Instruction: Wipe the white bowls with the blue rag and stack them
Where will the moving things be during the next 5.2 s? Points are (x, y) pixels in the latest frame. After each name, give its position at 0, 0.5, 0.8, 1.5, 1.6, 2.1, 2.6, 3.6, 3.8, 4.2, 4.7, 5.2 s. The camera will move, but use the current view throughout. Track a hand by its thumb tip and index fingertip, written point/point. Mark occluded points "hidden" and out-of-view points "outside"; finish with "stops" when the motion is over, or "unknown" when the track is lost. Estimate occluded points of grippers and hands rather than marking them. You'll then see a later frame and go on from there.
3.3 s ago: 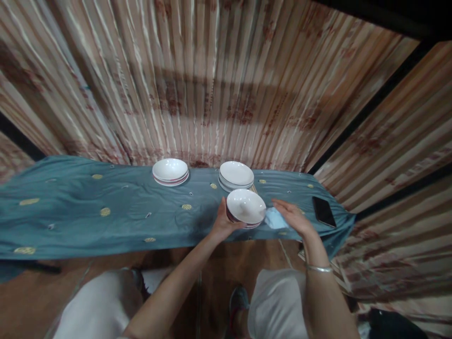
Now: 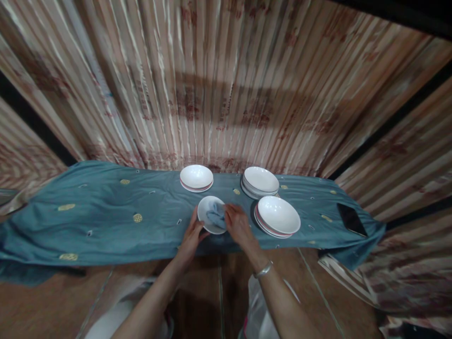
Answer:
blue rag: (216, 215) (214, 215) (210, 206) (201, 203) (200, 206) (211, 221) (218, 218) (215, 199) (212, 199) (206, 200) (203, 208) (208, 219)
right hand: (226, 212)/(219, 207) (221, 216)/(215, 215) (215, 210)/(211, 203) (205, 208)/(199, 200) (205, 208)/(199, 204) (210, 215)/(207, 219) (222, 220)/(219, 223) (220, 203)/(216, 197) (216, 202)/(213, 197) (212, 205)/(207, 199) (209, 208)/(203, 208) (211, 211)/(210, 219)

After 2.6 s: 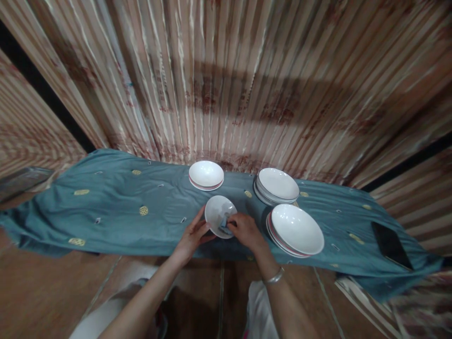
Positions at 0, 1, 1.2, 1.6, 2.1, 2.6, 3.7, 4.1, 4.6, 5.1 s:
blue rag: (225, 221) (223, 200) (220, 200) (214, 201) (209, 210) (213, 223) (222, 210) (221, 206) (215, 211) (210, 218)
right hand: (229, 224)/(226, 227) (229, 205)/(225, 199) (225, 204)/(221, 198) (219, 208)/(215, 200) (215, 212)/(209, 210) (217, 215)/(215, 223) (222, 216)/(216, 215) (218, 216)/(212, 208) (219, 215)/(211, 209) (216, 221)/(209, 221)

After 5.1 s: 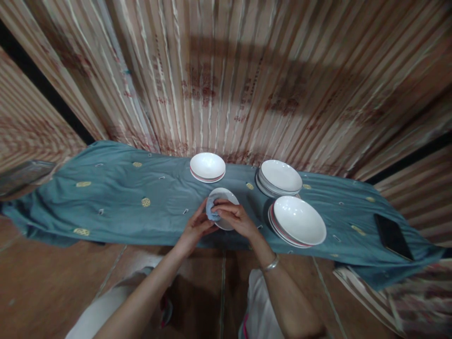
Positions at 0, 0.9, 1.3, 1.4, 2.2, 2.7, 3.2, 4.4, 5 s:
blue rag: (212, 209) (230, 211) (235, 199) (234, 197) (221, 192) (217, 216) (226, 223) (231, 197) (220, 191)
right hand: (218, 212)/(211, 212) (222, 216)/(229, 227) (229, 207)/(228, 213) (229, 206)/(226, 208) (220, 206)/(212, 204) (223, 206)/(220, 218) (220, 213)/(228, 228) (233, 199)/(229, 195) (219, 202)/(212, 195)

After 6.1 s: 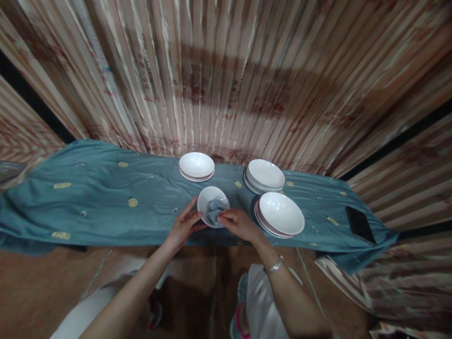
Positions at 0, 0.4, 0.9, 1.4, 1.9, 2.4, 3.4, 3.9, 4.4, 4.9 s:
blue rag: (215, 212) (226, 195) (219, 190) (222, 191) (224, 191) (225, 183) (200, 194) (207, 195) (196, 196) (201, 193)
small white bowl with red flower: (213, 206) (211, 205) (204, 205) (205, 204) (205, 205) (205, 204) (196, 211) (197, 210) (194, 210) (194, 211)
left hand: (204, 213)/(199, 197) (202, 211)/(197, 197) (191, 212)/(189, 201) (203, 226)/(207, 214) (207, 223)/(213, 222) (203, 204)/(203, 204) (185, 201)/(192, 201) (186, 204)/(191, 206) (184, 207)/(188, 207) (185, 205)/(190, 205)
right hand: (217, 219)/(217, 227) (222, 212)/(216, 211) (222, 199)/(216, 195) (225, 195)/(220, 191) (225, 195)/(220, 191) (228, 190)/(228, 175) (193, 210)/(186, 197) (210, 193)/(203, 185) (188, 214)/(182, 199) (203, 198)/(197, 188)

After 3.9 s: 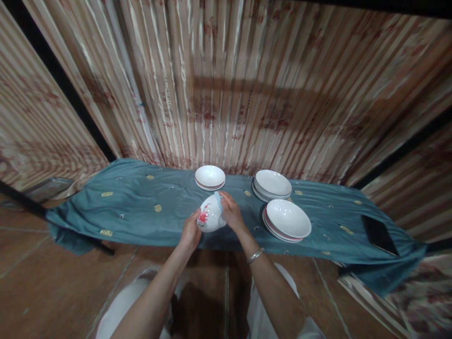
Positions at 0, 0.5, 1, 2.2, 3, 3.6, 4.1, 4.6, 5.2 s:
blue rag: (220, 201) (211, 201) (214, 198) (218, 205) (214, 212) (205, 210) (204, 204) (215, 199) (224, 206)
small white bowl with red flower: (212, 213) (209, 213) (209, 214) (204, 215) (202, 215) (199, 211) (206, 211) stops
left hand: (203, 207)/(206, 209) (201, 209)/(204, 211) (202, 208)/(206, 208) (192, 211)/(199, 207) (191, 212)/(197, 206) (192, 210)/(195, 208) (193, 206)/(201, 208) (200, 208)/(204, 209) (193, 210)/(200, 206)
right hand: (223, 199)/(216, 193) (205, 215)/(200, 203) (217, 203)/(211, 195) (217, 212)/(218, 204) (211, 223)/(215, 208) (202, 232)/(193, 218) (201, 216)/(196, 205) (217, 198)/(213, 192) (226, 202)/(222, 199)

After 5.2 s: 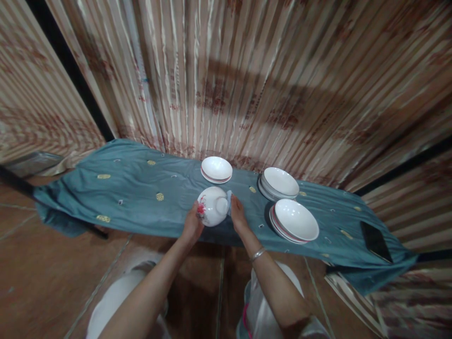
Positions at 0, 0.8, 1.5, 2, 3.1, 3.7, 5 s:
blue rag: (229, 200) (225, 209) (215, 219) (219, 199) (217, 207) (227, 211) (237, 195)
small white bowl with red flower: (213, 206) (211, 208) (208, 208) (214, 205) (211, 208) (213, 210) (226, 206)
left hand: (198, 202)/(206, 198) (197, 205)/(205, 199) (195, 205)/(204, 198) (202, 202)/(206, 200) (199, 206)/(206, 205) (201, 206)/(208, 201) (214, 199)/(217, 200)
right hand: (232, 196)/(227, 193) (222, 216)/(227, 203) (216, 233)/(212, 216) (207, 217)/(201, 205) (215, 227)/(203, 216) (226, 222)/(227, 205) (240, 195)/(234, 187)

